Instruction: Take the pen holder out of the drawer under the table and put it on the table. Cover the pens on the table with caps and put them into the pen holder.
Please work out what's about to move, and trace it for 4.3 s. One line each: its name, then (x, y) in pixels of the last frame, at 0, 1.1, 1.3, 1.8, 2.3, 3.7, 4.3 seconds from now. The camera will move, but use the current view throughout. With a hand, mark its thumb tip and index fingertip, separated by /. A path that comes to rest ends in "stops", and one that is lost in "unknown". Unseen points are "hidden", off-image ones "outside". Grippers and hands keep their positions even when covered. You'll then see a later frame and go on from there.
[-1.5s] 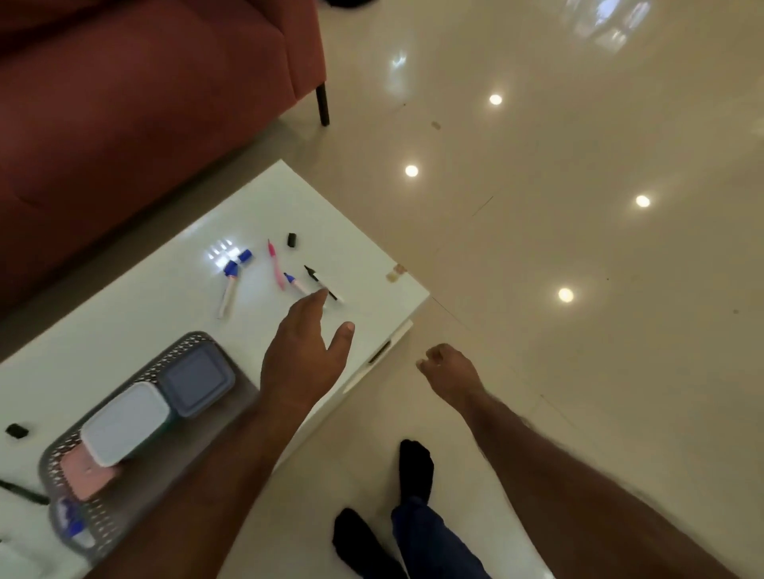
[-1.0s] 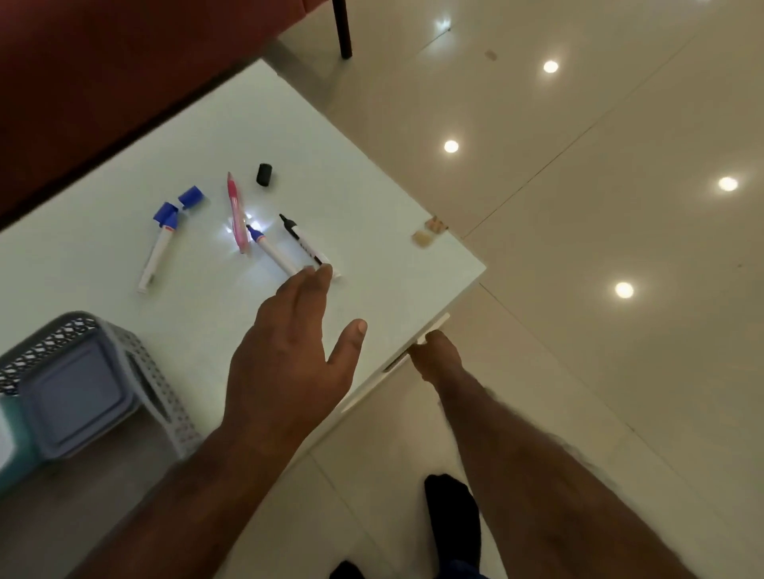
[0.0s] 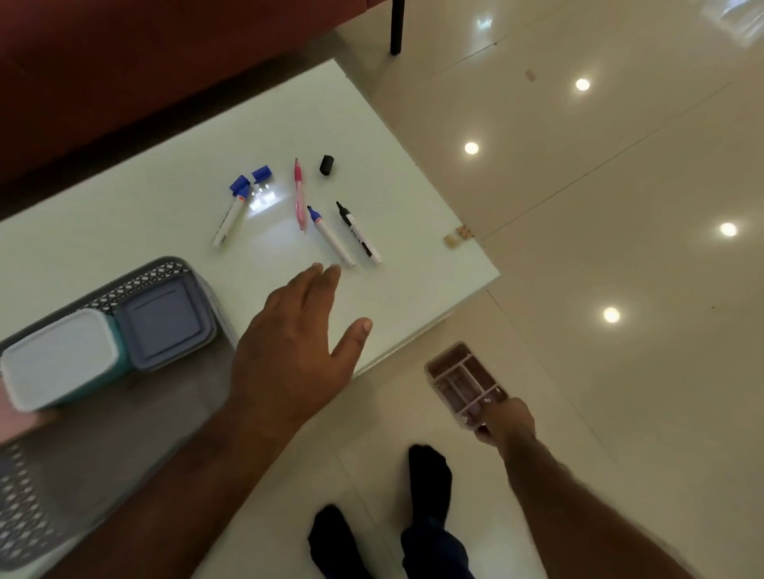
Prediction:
pink compartment pen holder: (463, 384) (266, 283) (266, 286) (268, 295) stops
white marker with black tip: (358, 233) (358, 233) (358, 233) (358, 233) (358, 233) (333, 193) (218, 165)
left hand: (362, 320)/(330, 268) (210, 304)/(170, 258) (207, 298)/(162, 249) (209, 294)/(166, 247) (199, 301)/(156, 257) (254, 201)/(223, 184) (228, 181)/(219, 196)
right hand: (475, 411)/(481, 414) (287, 307)/(312, 302) (290, 315)/(312, 312) (282, 325)/(310, 324) (317, 291)/(354, 300) (334, 216)/(339, 209) (249, 151)/(261, 166)

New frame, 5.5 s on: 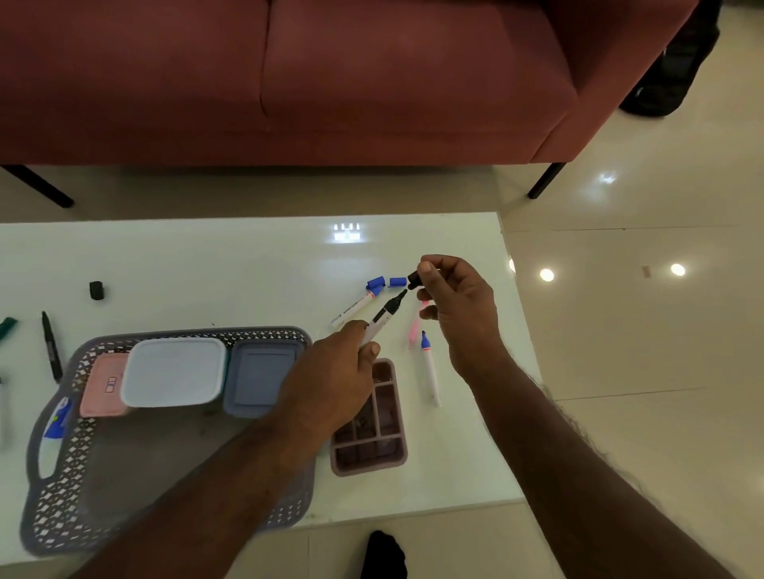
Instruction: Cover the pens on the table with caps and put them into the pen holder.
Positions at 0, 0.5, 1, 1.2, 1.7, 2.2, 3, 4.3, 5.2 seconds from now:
white marker with black tip: (382, 318) (368, 322) (362, 324) (357, 330) (383, 364) stops
black marker cap: (414, 279) (395, 294) (379, 312) (381, 307) (392, 347) (393, 359) stops
white marker with blue tip: (430, 368) (430, 368) (430, 368) (430, 368) (430, 368) (430, 368) (437, 363) (380, 287) (359, 295)
blue marker cap: (398, 282) (398, 282) (398, 282) (398, 282) (398, 282) (398, 282) (403, 279) (357, 253) (344, 271)
left hand: (374, 338)/(367, 331) (359, 338)/(351, 331) (355, 332)/(346, 334) (356, 340)/(349, 341) (339, 375)/(327, 351) (343, 362)/(330, 342) (406, 276)/(399, 258) (342, 253)/(352, 241) (331, 265)/(345, 251)
right hand: (426, 266)/(422, 262) (404, 285)/(399, 278) (390, 300)/(383, 295) (375, 307)/(380, 300) (383, 356)/(379, 338) (432, 323)/(437, 321) (428, 358)/(435, 357) (382, 287)/(379, 283) (356, 291)/(367, 293)

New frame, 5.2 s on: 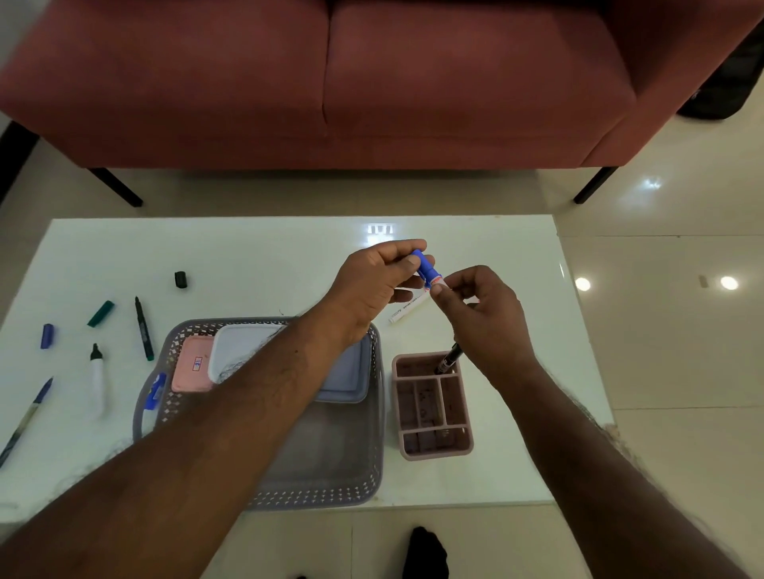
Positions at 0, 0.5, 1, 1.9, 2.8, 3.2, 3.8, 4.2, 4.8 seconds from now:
white marker with blue tip: (441, 286) (439, 300) (440, 317) (446, 352) (440, 359) stops
blue marker cap: (423, 264) (420, 262) (442, 275) (448, 337) (455, 345) stops
white marker with blue tip: (408, 308) (408, 308) (408, 308) (408, 308) (425, 298) (422, 297) (393, 285) (383, 278) (395, 277)
blue marker cap: (435, 280) (435, 280) (435, 280) (435, 280) (435, 280) (435, 280) (438, 287) (450, 265) (435, 267)
left hand: (413, 258)/(426, 245) (407, 259)/(424, 246) (445, 289)/(450, 258) (452, 348)/(452, 337) (415, 299)/(408, 295) (405, 301)/(401, 297) (378, 285)/(376, 280) (370, 285)/(367, 280) (383, 282)/(380, 276)
right hand: (438, 282)/(446, 285) (435, 285)/(433, 295) (431, 302)/(445, 301) (448, 355)/(450, 330) (474, 304)/(472, 304) (458, 270)/(450, 265) (434, 291)/(431, 284) (448, 270)/(444, 257) (435, 273)/(433, 262)

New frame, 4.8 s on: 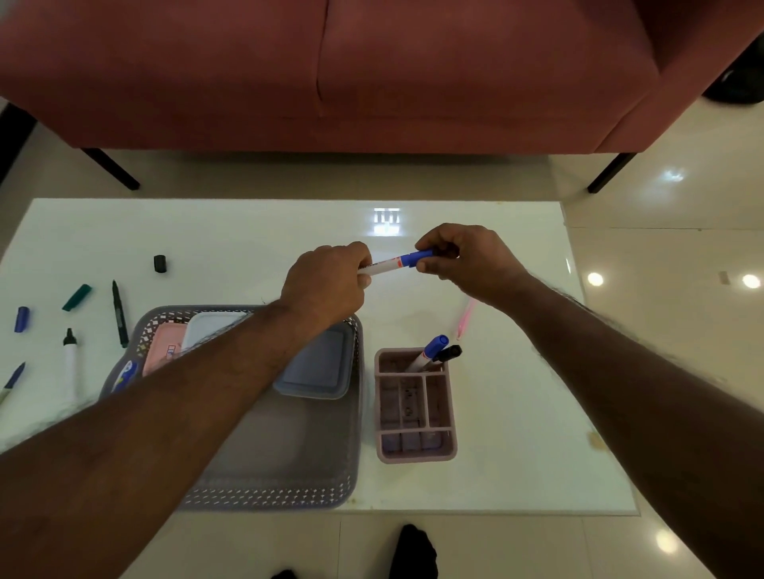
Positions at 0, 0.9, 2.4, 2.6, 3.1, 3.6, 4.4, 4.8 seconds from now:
pink compartment pen holder: (415, 404) (415, 404) (415, 404) (415, 404) (428, 390) (402, 259) (271, 257) (266, 255)
white marker with blue tip: (382, 266) (375, 257) (225, 243) stops
blue marker cap: (424, 255) (410, 240) (222, 225) stops
left hand: (365, 271)/(362, 264) (351, 272)/(350, 266) (388, 354)/(385, 328) (393, 345)/(397, 324) (413, 344)/(405, 341) (353, 226)/(347, 235) (217, 253)/(213, 266) (127, 246)/(135, 250)
right hand: (421, 262)/(421, 250) (404, 245)/(399, 239) (410, 341)/(433, 303) (478, 347)/(498, 338) (464, 420)/(465, 426) (446, 246)/(452, 254) (296, 240)/(301, 230) (208, 226)/(209, 221)

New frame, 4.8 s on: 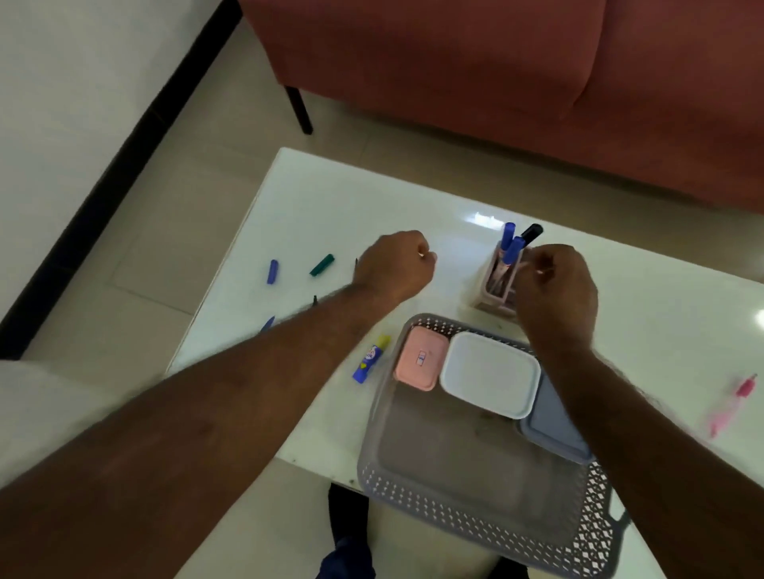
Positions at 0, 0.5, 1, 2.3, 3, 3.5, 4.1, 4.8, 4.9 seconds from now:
pink pen: (733, 406) (733, 406) (733, 406) (697, 374) (637, 275) (584, 244) (573, 258) stops
left hand: (430, 251)/(424, 252) (290, 313)/(283, 305) (537, 283)/(524, 261) (619, 328)/(606, 304) (550, 316)/(536, 291) (518, 304)/(504, 280) (508, 292)/(496, 264) (382, 283)/(366, 266) (366, 289)/(351, 276)
right hand: (539, 264)/(532, 256) (390, 291)/(390, 288) (630, 277)/(620, 287) (701, 399)/(708, 387) (653, 267)/(661, 270) (597, 224)/(594, 237) (587, 251)/(582, 256) (452, 282)/(454, 279) (424, 285)/(427, 276)

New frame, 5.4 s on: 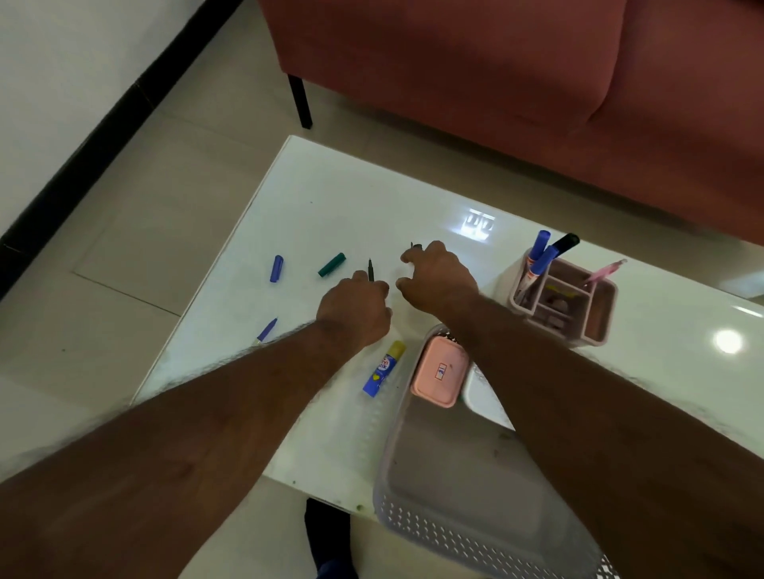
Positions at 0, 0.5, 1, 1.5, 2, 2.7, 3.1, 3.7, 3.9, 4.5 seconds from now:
thin dark green pen: (371, 279) (375, 273) (384, 267) (435, 273) (469, 275) (513, 278) (491, 283) (399, 288) (390, 306) (390, 306)
black marker cap: (417, 247) (417, 259) (442, 239) (468, 248) (483, 257) (526, 256) (578, 243) (452, 271) (430, 266) (388, 257)
white marker with black tip: (324, 324) (324, 324) (324, 324) (324, 324) (324, 324) (324, 324) (324, 324) (324, 324) (331, 319) (357, 299)
left hand: (389, 302)/(379, 288) (369, 294)/(371, 286) (373, 285)/(373, 267) (421, 287)/(422, 271) (462, 280)/(456, 272) (507, 282)/(503, 276) (479, 290)/(478, 288) (415, 296)/(384, 283) (362, 282)/(336, 276) (359, 308)/(346, 309)
right hand: (400, 277)/(405, 253) (415, 264)/(423, 259) (445, 243)/(441, 238) (475, 238)/(480, 234) (495, 253)/(493, 248) (544, 257)/(538, 246) (597, 245)/(595, 237) (461, 274)/(462, 261) (438, 270)/(439, 255) (398, 254)/(395, 244)

